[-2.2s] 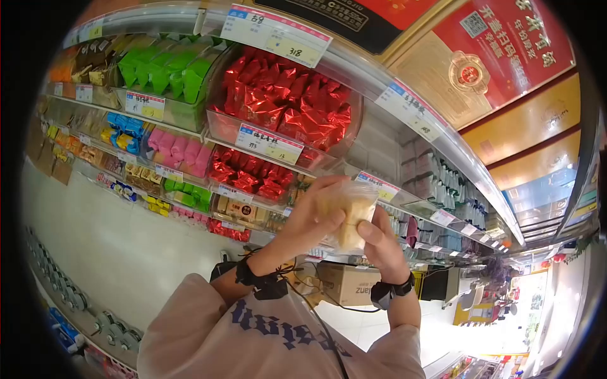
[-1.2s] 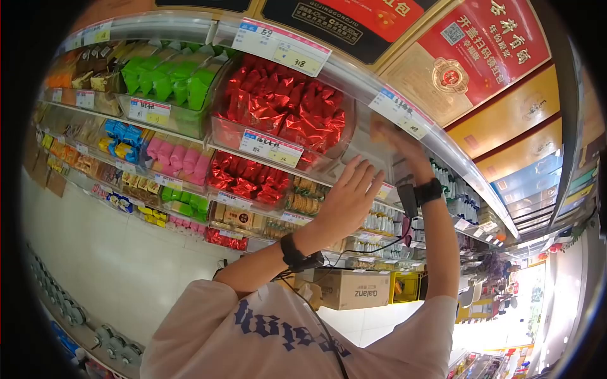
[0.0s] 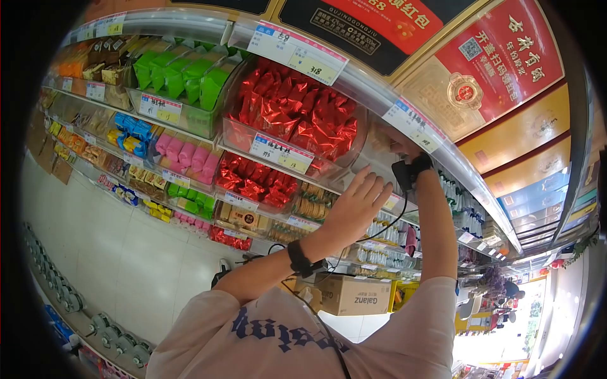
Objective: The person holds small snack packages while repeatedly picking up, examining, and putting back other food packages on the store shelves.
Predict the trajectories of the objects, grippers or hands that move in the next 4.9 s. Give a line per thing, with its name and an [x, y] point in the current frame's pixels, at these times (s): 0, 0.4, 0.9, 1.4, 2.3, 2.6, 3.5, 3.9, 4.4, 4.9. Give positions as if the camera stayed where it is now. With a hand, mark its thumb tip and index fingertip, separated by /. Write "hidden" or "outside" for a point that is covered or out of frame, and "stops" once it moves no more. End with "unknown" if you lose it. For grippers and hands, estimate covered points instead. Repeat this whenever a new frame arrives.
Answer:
bunch of pale yellow snack packets: hidden hidden hidden hidden hidden hidden [338, 249] [367, 267] [377, 259] [360, 260]
left hand: [371, 209]/[387, 185] [372, 210]/[388, 186] [374, 210]/[392, 186] [375, 210]/[392, 186] [386, 209]/[403, 186] [389, 222]/[404, 205] [367, 266]/[369, 262] [359, 267]/[355, 261] [382, 257]/[382, 253] [367, 259]/[366, 252]
right hand: [391, 123]/[394, 119] [395, 125]/[396, 121] [401, 131]/[402, 126] [406, 134]/[406, 129] [376, 274]/[370, 273] [344, 261]/[344, 260] [336, 245]/[340, 244] [371, 269]/[367, 263] [383, 275]/[381, 268] [378, 269]/[377, 263]

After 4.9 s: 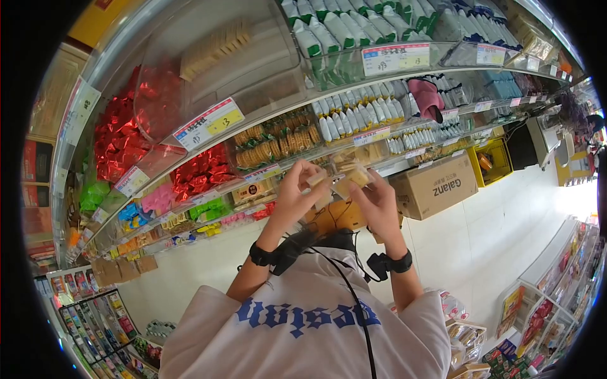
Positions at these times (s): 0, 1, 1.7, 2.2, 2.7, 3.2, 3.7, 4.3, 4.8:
bunch of pale yellow snack packets: [320, 188] [313, 179] [287, 190] [280, 189] [300, 183] [297, 178] [278, 195] [276, 199] [274, 198]
left hand: [326, 181]/[325, 170] [320, 171]/[324, 155] [300, 192]/[292, 170] [292, 185]/[286, 171] [301, 166]/[304, 157] [305, 166]/[301, 150] [285, 186]/[278, 171] [283, 191]/[276, 176] [281, 190]/[274, 175]
right hand: [348, 188]/[349, 176] [332, 183]/[334, 169] [361, 152]/[367, 151] [366, 150]/[370, 149] [336, 189]/[338, 161] [320, 193]/[320, 176] [353, 152]/[360, 147] [355, 149]/[365, 144] [357, 142]/[358, 142]

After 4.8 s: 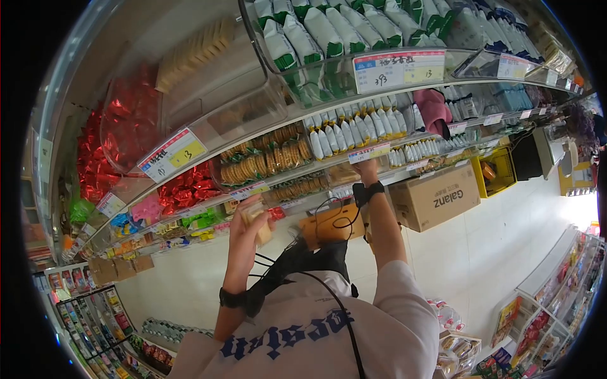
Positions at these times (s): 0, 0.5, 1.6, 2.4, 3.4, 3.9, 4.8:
bunch of pale yellow snack packets: [257, 223] [250, 225] [319, 218] [285, 223] [279, 233] [241, 236] [208, 219]
left hand: [264, 215]/[258, 197] [257, 216]/[251, 200] [300, 195]/[319, 187] [286, 220]/[285, 205] [285, 229]/[278, 210] [247, 234]/[241, 203] [197, 222]/[201, 194]
right hand: [355, 152]/[356, 152] [349, 154]/[353, 151] [325, 221]/[331, 199] [357, 181]/[357, 180] [356, 152]/[361, 145] [351, 206]/[345, 205] [216, 221]/[225, 197]

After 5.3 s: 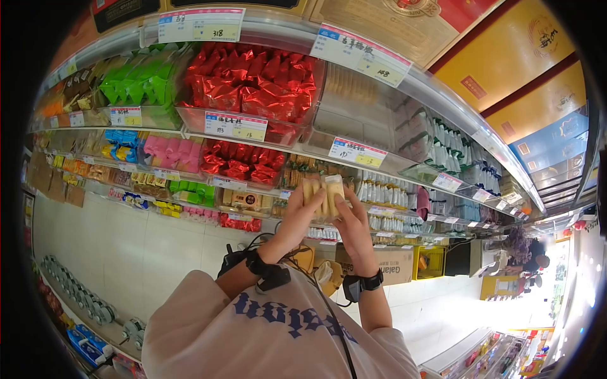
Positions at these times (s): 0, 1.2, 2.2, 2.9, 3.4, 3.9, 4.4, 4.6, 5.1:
bunch of pale yellow snack packets: [322, 196] [326, 195] [318, 205] [308, 213] [291, 206] [295, 206] [301, 208] [297, 202] [344, 169]
small stack of pale yellow snack packets: [335, 196] [340, 194] [398, 151] hidden hidden hidden hidden hidden hidden
left hand: [320, 191]/[320, 178] [325, 192]/[321, 178] [325, 199]/[328, 191] [316, 207]/[321, 198] [297, 201]/[302, 193] [302, 201]/[306, 193] [307, 206]/[314, 192] [304, 203]/[310, 184] [345, 165]/[355, 146]
right hand: [342, 196]/[336, 185] [346, 199]/[338, 191] [391, 161]/[408, 131] [385, 90]/[392, 77] [375, 74]/[378, 66] [382, 81]/[384, 73] [389, 89]/[391, 77] [393, 124]/[390, 111] [355, 193]/[364, 166]

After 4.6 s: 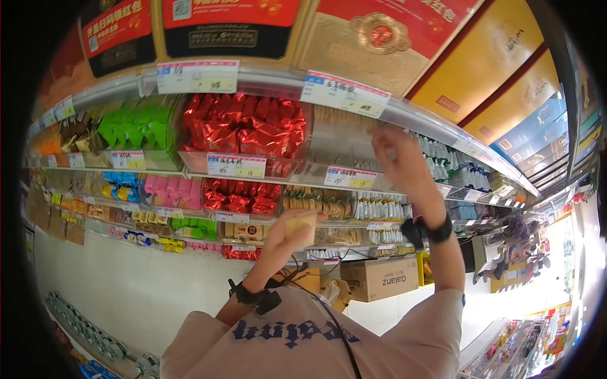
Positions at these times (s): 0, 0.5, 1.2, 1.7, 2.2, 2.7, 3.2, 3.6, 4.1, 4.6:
bunch of pale yellow snack packets: [301, 229] [340, 196] [380, 127] hidden hidden hidden hidden hidden hidden hidden
left hand: [308, 229]/[311, 212] [340, 193]/[347, 173] [369, 181]/[362, 152] [361, 191]/[354, 169] [359, 190]/[353, 167] [360, 190]/[355, 166] [361, 190]/[355, 166] [360, 189]/[356, 165] [363, 188]/[360, 163] [364, 188]/[361, 164]
right hand: [379, 147]/[375, 135] [353, 216]/[357, 190] [380, 132]/[383, 113] [376, 102]/[381, 92] [366, 94]/[372, 85] [372, 96]/[375, 90] [379, 101]/[379, 95] [379, 104]/[376, 100] [375, 104]/[370, 102] [386, 97]/[374, 100]

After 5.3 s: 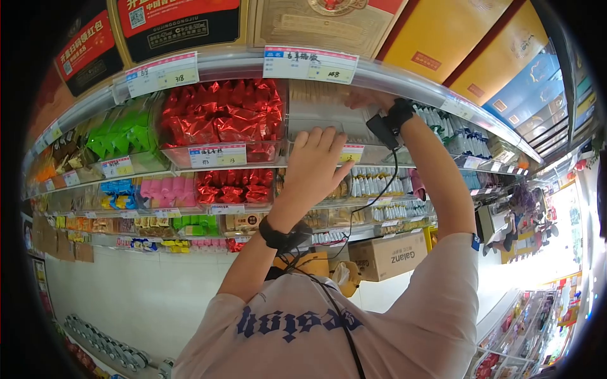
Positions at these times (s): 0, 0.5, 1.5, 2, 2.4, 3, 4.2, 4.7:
pale yellow snack packet: hidden hidden [376, 119] [355, 220] [310, 230] [309, 224] [330, 231] [325, 239]
left hand: [350, 162]/[343, 136] [351, 161]/[343, 136] [353, 166]/[345, 130] [348, 218]/[357, 208] [307, 232]/[314, 225] [308, 224]/[313, 224] [334, 225]/[334, 223] [328, 231]/[326, 230]
right hand: [350, 71]/[335, 81] [352, 81]/[346, 86] [376, 133]/[380, 120] [359, 236]/[365, 217] [334, 113]/[325, 109] [329, 110]/[320, 101] [340, 208]/[346, 203] [338, 203]/[346, 197]

